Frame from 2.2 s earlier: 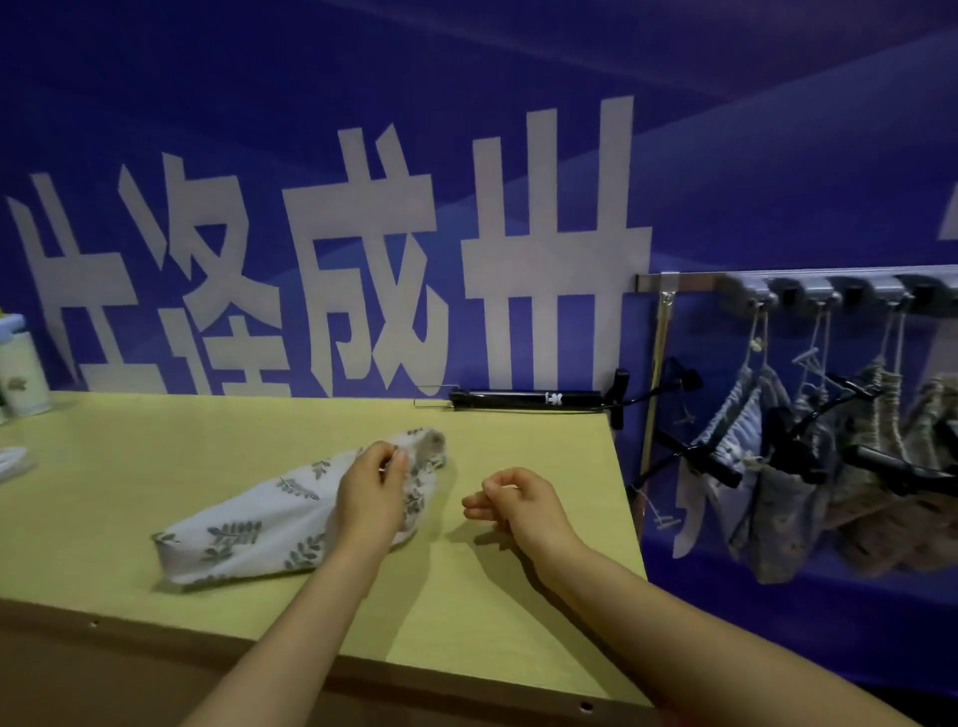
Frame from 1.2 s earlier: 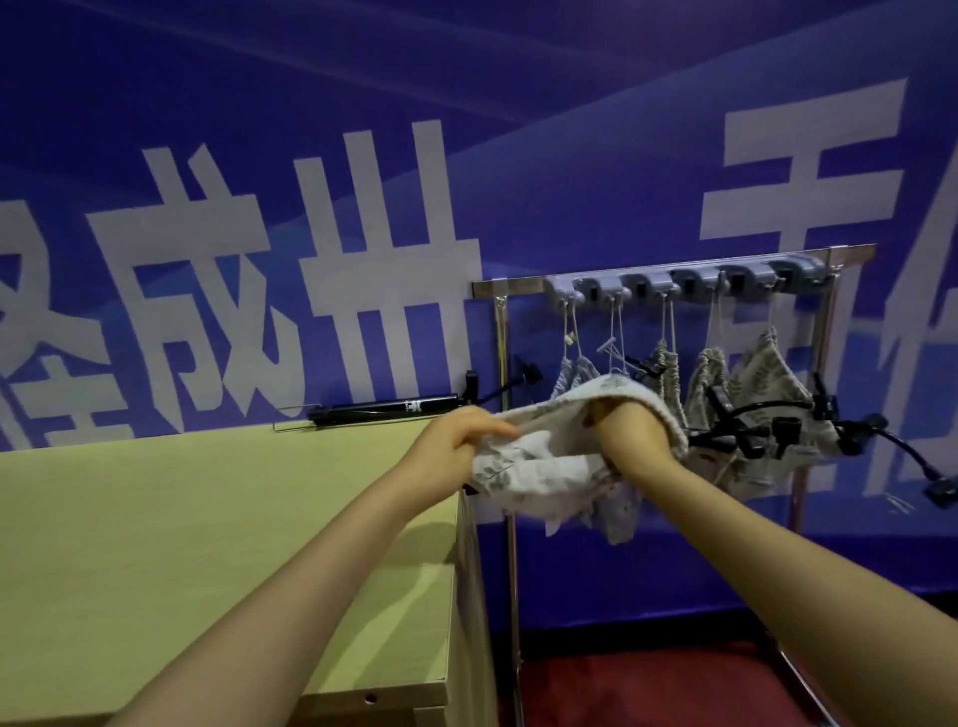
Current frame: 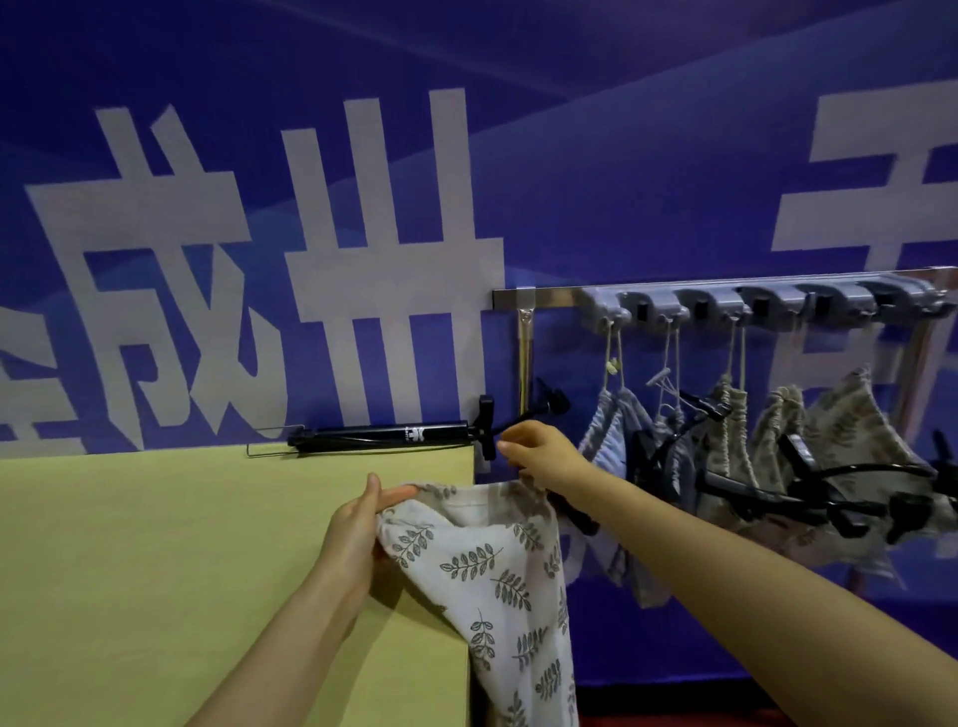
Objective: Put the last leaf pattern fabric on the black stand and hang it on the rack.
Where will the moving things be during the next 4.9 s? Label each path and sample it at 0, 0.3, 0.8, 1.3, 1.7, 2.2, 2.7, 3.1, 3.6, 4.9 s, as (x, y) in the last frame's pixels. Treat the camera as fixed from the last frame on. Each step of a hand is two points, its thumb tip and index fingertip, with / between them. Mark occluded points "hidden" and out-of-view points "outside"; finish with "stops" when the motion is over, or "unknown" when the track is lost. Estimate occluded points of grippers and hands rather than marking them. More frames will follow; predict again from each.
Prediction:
white leaf-print drawstring bag: (501, 592) (488, 563) (473, 558) (485, 561) (512, 579) (508, 600) (489, 578) (489, 585) (505, 592) (515, 611)
black hand pump with hose: (397, 438) (398, 435) (393, 444) (411, 446) (444, 442) (508, 417) (540, 440) (561, 436) (589, 421) (637, 324)
left hand: (381, 474)/(420, 494) (371, 463)/(409, 484) (361, 467)/(399, 483) (379, 424)/(404, 470) (413, 418)/(435, 454) (354, 412)/(437, 452) (297, 391)/(396, 429) (346, 394)/(417, 418) (463, 423)/(431, 445) (486, 468)/(515, 405)
right hand: (498, 442)/(500, 437) (476, 419)/(499, 404) (464, 420)/(476, 415) (518, 389)/(522, 386) (516, 451)/(524, 450) (525, 407)/(525, 416) (562, 424)/(560, 436) (576, 417)/(575, 429) (602, 396)/(605, 413) (517, 426)/(521, 421)

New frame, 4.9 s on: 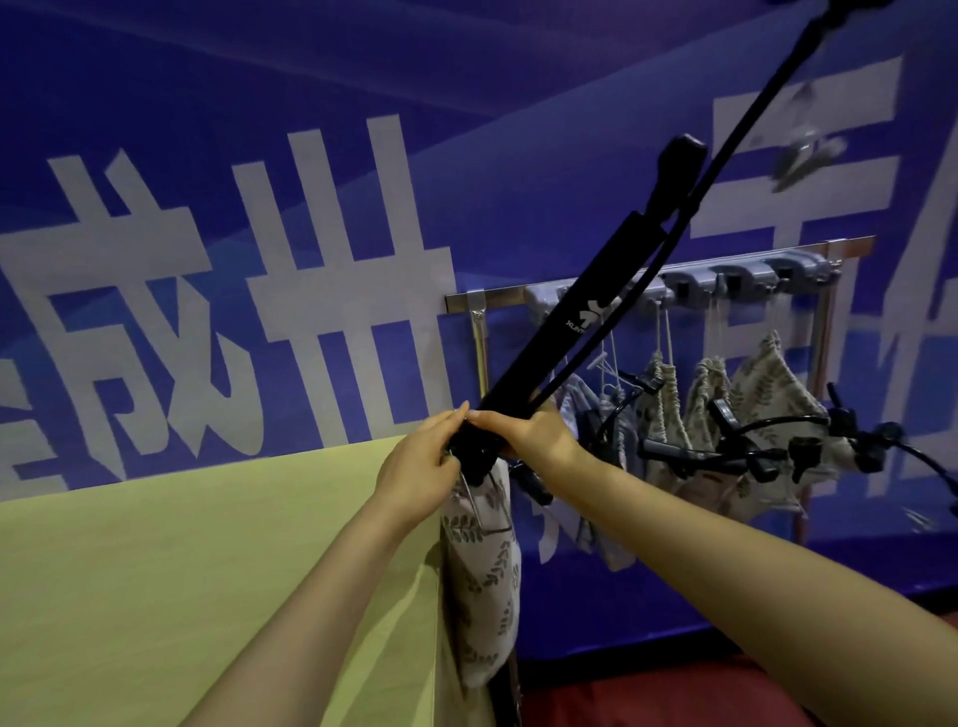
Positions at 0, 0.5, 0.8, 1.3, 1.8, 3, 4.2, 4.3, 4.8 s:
white leaf-print drawstring bag: (482, 577) (494, 562) (510, 573) (500, 559) (502, 585) (514, 552) (836, 660) (893, 660) outside
black hand pump with hose: (576, 315) (561, 349) (520, 374) (532, 375) (438, 401) (452, 444) (615, 504) (635, 507) (829, 547)
left hand: (448, 456)/(470, 398) (474, 450)/(483, 390) (476, 449)/(480, 384) (504, 435)/(496, 375) (469, 402)/(446, 399) (477, 443)/(451, 434) (725, 486)/(693, 448) (752, 492)/(732, 463) outside
right hand: (472, 416)/(478, 412) (471, 439)/(480, 423) (472, 469)/(477, 457) (473, 442)/(478, 446) (475, 490)/(504, 511) (560, 404)/(557, 410) (691, 382)/(685, 395) (723, 378)/(716, 395) (907, 378)/(903, 389)

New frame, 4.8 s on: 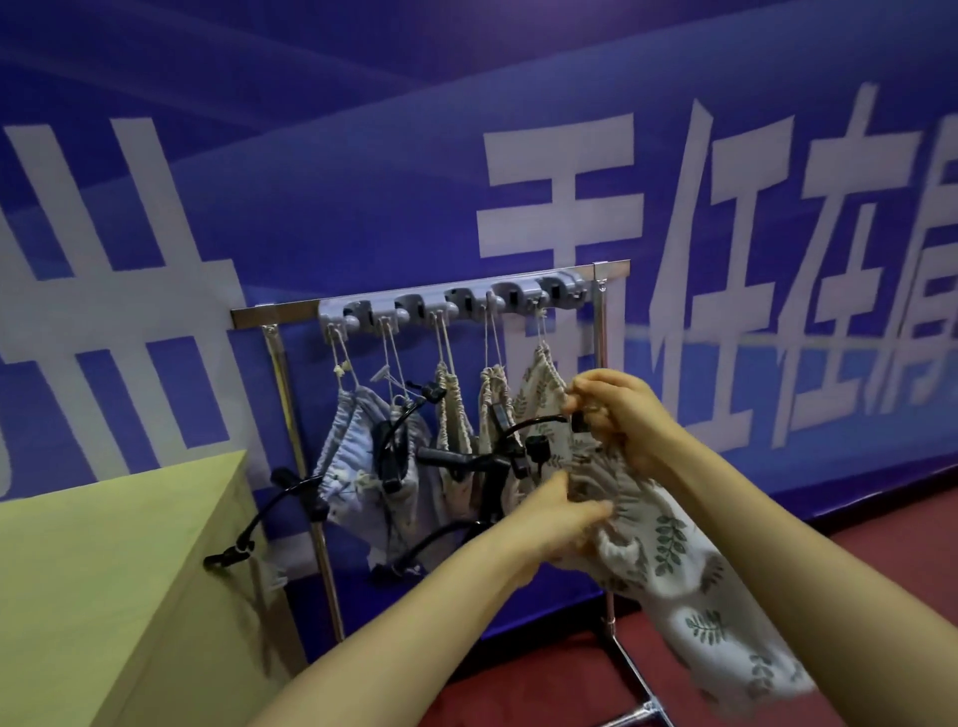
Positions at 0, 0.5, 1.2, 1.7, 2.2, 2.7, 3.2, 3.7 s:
white leaf-print drawstring bag: (681, 585) (683, 504) (662, 485) (661, 495) (718, 560) (619, 467) (588, 387) (602, 385)
black hand pump with hose: (509, 532) (593, 516) (585, 527) (570, 501) (607, 590) (541, 503) (564, 441) (584, 440)
beige leaf-print drawstring bag: (543, 411) (543, 411) (543, 411) (537, 399) (523, 423) (545, 410) (536, 405) (552, 401)
second black hand pump with hose: hidden hidden (600, 440) (581, 449) (531, 459) (512, 471) hidden hidden
left hand: (623, 507)/(612, 481) (608, 448)/(598, 438) (606, 443)/(599, 438) (584, 441)/(584, 431) (526, 447)/(532, 439) (551, 435)/(524, 444) (543, 383)/(523, 416) (544, 372)/(531, 421)
right hand: (575, 382)/(567, 391) (636, 344)/(634, 354) (622, 366)/(616, 373) (596, 387)/(604, 396) (641, 420)/(649, 438) (570, 359)/(568, 372) (566, 289)/(553, 286) (579, 277)/(577, 276)

